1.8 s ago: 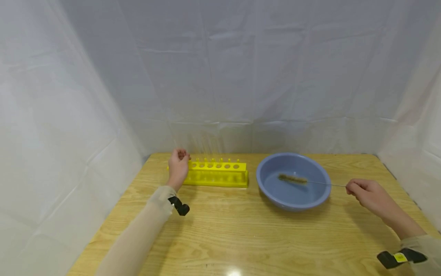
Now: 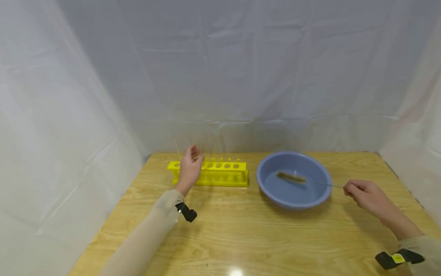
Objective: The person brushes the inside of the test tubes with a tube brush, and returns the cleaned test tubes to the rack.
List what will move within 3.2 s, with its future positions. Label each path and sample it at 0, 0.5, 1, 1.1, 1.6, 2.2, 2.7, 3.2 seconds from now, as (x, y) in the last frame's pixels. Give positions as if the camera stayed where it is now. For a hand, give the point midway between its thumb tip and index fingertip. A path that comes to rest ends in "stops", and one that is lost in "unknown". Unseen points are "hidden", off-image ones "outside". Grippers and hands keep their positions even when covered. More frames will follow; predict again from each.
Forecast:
clear glass test tube: (196, 154) (197, 154) (195, 151) (194, 149) (187, 139) (204, 143) (223, 157) (236, 172)
left hand: (196, 148) (199, 152) (195, 147) (194, 146) (187, 135) (203, 141) (224, 158) (235, 171)

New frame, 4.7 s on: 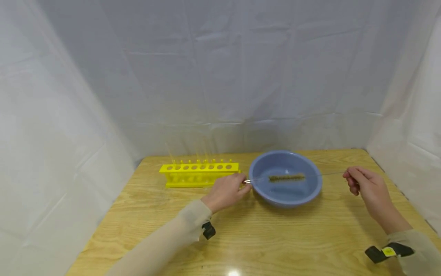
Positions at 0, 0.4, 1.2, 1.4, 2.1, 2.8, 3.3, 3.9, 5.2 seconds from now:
wire test tube brush with brown bristles: (302, 176) (304, 176) (306, 177) (305, 177) (301, 178) (286, 179) (268, 182) (260, 179) (259, 180)
clear glass test tube: (236, 183) (239, 183) (241, 181) (241, 181) (243, 180) (252, 182) (256, 183) stops
left hand: (243, 183) (247, 179) (248, 181) (248, 181) (252, 180) (259, 181) (266, 184) stops
right hand: (335, 171) (340, 171) (344, 173) (344, 174) (338, 176) (321, 176) (303, 178) (289, 177) (291, 177)

